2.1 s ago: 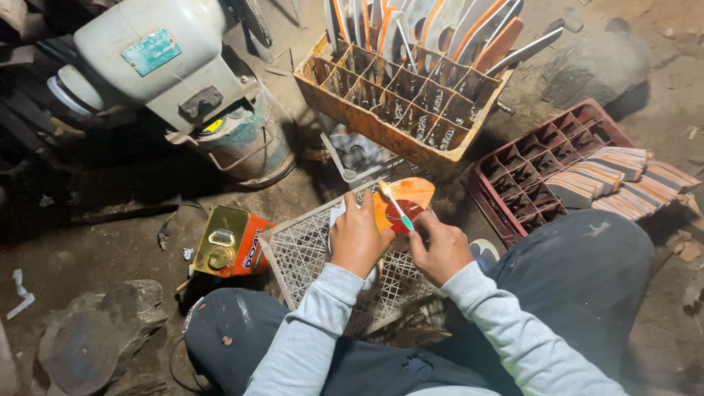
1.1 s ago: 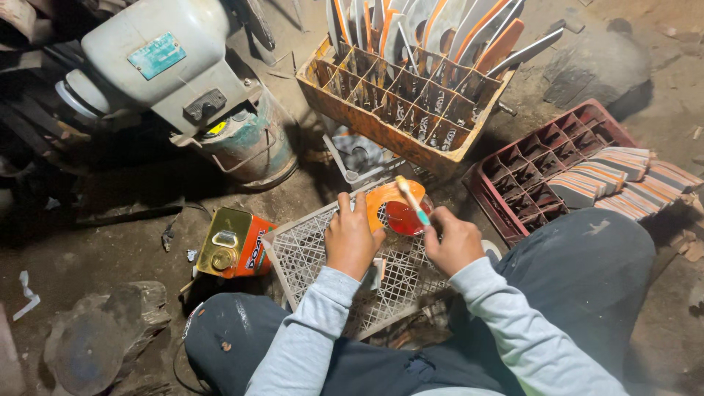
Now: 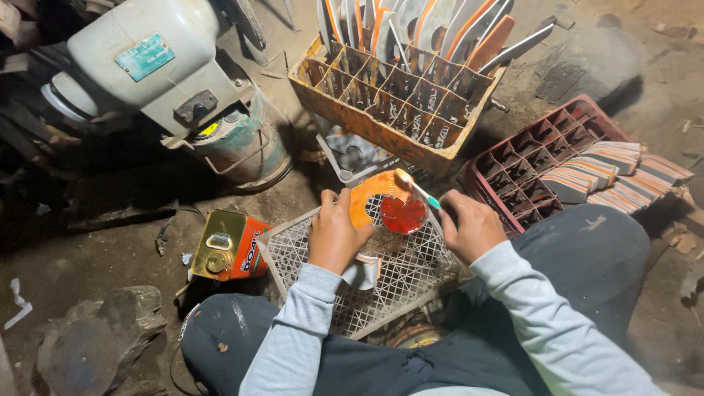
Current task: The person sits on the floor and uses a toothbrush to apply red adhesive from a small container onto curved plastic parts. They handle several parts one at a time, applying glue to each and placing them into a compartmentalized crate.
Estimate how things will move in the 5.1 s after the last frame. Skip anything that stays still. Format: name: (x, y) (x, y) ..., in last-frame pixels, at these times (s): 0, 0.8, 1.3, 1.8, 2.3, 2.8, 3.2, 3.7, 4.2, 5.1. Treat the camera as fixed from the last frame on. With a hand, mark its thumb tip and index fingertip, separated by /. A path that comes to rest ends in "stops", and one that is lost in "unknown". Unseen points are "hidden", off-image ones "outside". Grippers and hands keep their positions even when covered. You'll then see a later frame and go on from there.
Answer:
white and green toothbrush: (427, 197) (417, 208) (416, 200) (423, 205) (429, 215) (419, 215) (451, 205) (443, 213) (456, 225) (454, 219)
orange curved piece: (371, 187) (379, 192) (374, 190) (371, 185) (328, 157) (281, 157) (396, 240) (392, 239) (379, 235) (420, 255)
left hand: (370, 228)/(347, 192) (378, 234)/(358, 194) (376, 229)/(354, 193) (372, 227)/(348, 192) (328, 200)/(303, 160) (307, 203)/(257, 168) (378, 253)/(413, 248) (366, 255)/(407, 248) (356, 254)/(394, 240) (384, 274)/(438, 278)
right hand: (446, 212)/(447, 206) (437, 221)/(438, 214) (426, 217)/(431, 213) (435, 222)/(439, 217) (450, 226)/(450, 219) (444, 222)/(443, 218) (478, 216)/(473, 214) (471, 221)/(467, 212) (480, 235)/(479, 225) (482, 224)/(473, 213)

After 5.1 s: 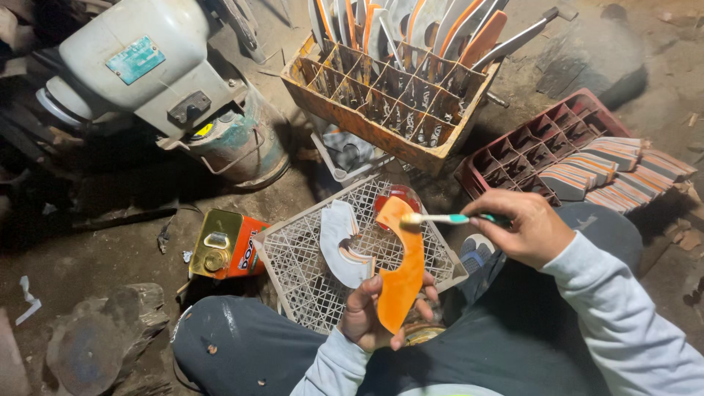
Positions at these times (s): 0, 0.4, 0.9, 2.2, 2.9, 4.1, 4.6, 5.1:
white and green toothbrush: (445, 219) (451, 230) (454, 223) (436, 223) (435, 222) (441, 188) (452, 108) (513, 101)
orange curved piece: (411, 255) (410, 257) (407, 263) (420, 267) (400, 255) (414, 270) (371, 237) (373, 135)
left hand: (374, 274)/(429, 278) (369, 279)/(426, 281) (365, 288)/(425, 290) (375, 293)/(434, 295) (358, 278)/(417, 272) (368, 296)/(427, 300) (356, 290)/(384, 246) (337, 140)/(364, 100)
right hand: (474, 224)/(465, 213) (481, 233)/(468, 221) (483, 226)/(469, 213) (474, 228)/(459, 213) (472, 227)/(459, 212) (474, 190)/(465, 178) (480, 132)/(473, 126) (483, 135)/(453, 140)

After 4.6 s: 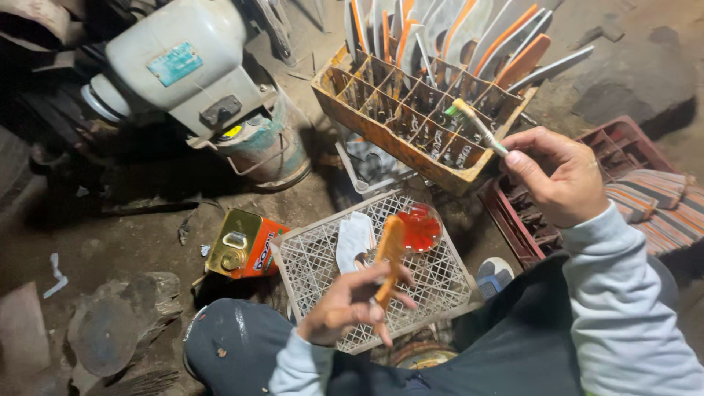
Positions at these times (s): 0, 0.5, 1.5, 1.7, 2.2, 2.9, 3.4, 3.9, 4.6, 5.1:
white and green toothbrush: (484, 132) (551, 129) (507, 16) (480, 19) (465, 38) (466, 38) (455, 46) (455, 52) (461, 198) (438, 210)
orange curved piece: (389, 259) (413, 146) (476, 22) (455, 32) (449, 48) (451, 42) (444, 46) (442, 57) stops
thin white curved piece: (426, 59) (426, 59) (426, 59) (426, 59) (425, 62) (439, 29) (436, 36) (435, 52) stops
left hand: (370, 312)/(401, 267) (363, 157)/(395, 121) (340, 194)/(290, 127) (342, 205)/(312, 151) (421, 76)/(411, 79) (438, 44)/(429, 39) (432, 50)/(424, 40) (397, 58)/(382, 43) (291, 132)/(287, 115) (360, 262)/(340, 250)
right hand: (512, 159)/(505, 152) (514, 162)/(482, 164) (468, 69)/(469, 58) (449, 65)/(456, 54) (441, 79)/(452, 67) (441, 74)/(447, 64) (430, 81)/(443, 70) (435, 87)/(456, 68) (444, 228)/(439, 219) (440, 240)/(450, 218)

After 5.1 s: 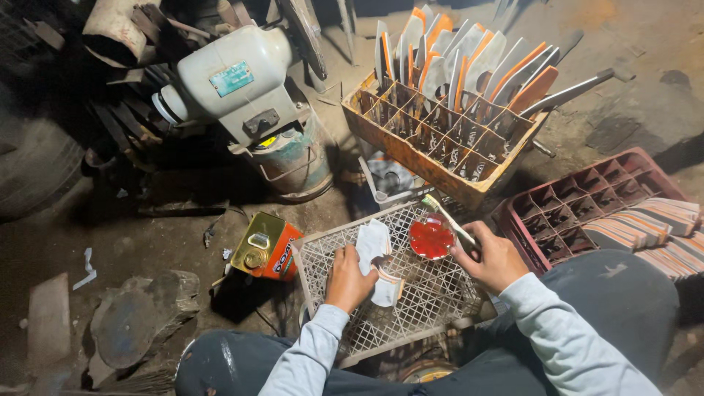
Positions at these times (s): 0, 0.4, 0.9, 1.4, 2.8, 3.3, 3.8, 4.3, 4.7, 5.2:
white and green toothbrush: (452, 222) (452, 226) (452, 235) (445, 239) (452, 241) (467, 244) (471, 233) (463, 254) (469, 251) (467, 239)
white curved piece: (368, 259) (366, 256) (361, 260) (352, 249) (401, 256) (394, 249) (400, 252) (394, 243) (396, 242) (401, 244)
left hand: (374, 270)/(355, 257) (368, 268)/(344, 252) (358, 260)/(357, 263) (338, 234)/(351, 245) (387, 244)/(386, 238) (383, 240)/(383, 233) (389, 239)/(388, 235) (382, 234)/(381, 232) (384, 232)/(383, 230) (388, 235)/(389, 231)
right hand: (453, 251)/(463, 231) (452, 253)/(460, 232) (472, 253)/(473, 238) (475, 241)/(464, 234) (467, 258)/(465, 246) (489, 252)/(483, 240) (497, 248)/(493, 237) (488, 261)/(479, 249) (494, 257)/(485, 245) (494, 250)/(487, 237)

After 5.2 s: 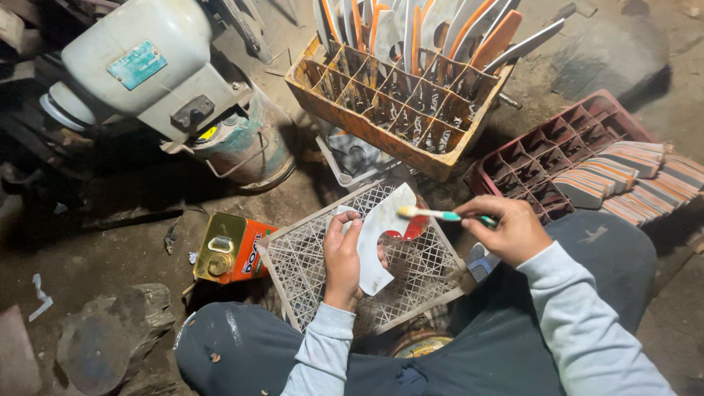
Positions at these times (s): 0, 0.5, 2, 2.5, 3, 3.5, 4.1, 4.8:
white and green toothbrush: (441, 215) (421, 215) (416, 227) (440, 197) (414, 219) (426, 204) (440, 206) (435, 198)
white curved piece: (372, 233) (372, 232) (358, 225) (371, 234) (367, 229) (352, 220) (396, 235) (367, 227)
left hand: (359, 222)/(359, 217) (359, 219)/(358, 215) (332, 217)/(339, 214) (349, 220)/(354, 214) (343, 220)/(347, 213) (329, 219)/(336, 212) (359, 258)/(356, 201) (336, 256)/(347, 220)
right hand: (470, 222)/(462, 210) (443, 229)/(437, 216) (443, 236)/(438, 222) (462, 217)/(458, 203) (438, 234)/(433, 221) (423, 238)/(419, 233) (447, 240)/(438, 243) (443, 214)/(446, 204)

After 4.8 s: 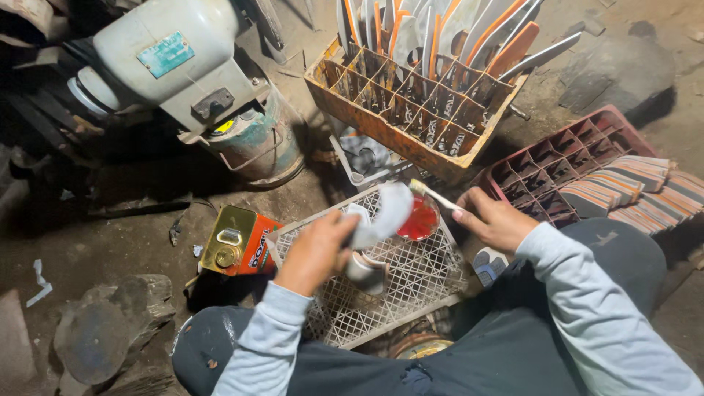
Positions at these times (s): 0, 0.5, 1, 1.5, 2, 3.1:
white and green toothbrush: (444, 201) (426, 216) (461, 233) (467, 240) (463, 234) (455, 230)
white curved piece: (377, 225) (363, 204) (375, 206) (378, 208) (396, 218) (410, 226)
left hand: (345, 252)/(358, 217) (344, 233)/(345, 195) (359, 234)/(359, 198) (361, 235)/(360, 201) (377, 246)/(376, 216) (389, 256)/(392, 222)
right hand: (452, 216)/(455, 208) (450, 223)/(445, 209) (486, 247)/(487, 235) (493, 256)/(495, 241) (495, 248)/(491, 238) (479, 244)/(474, 232)

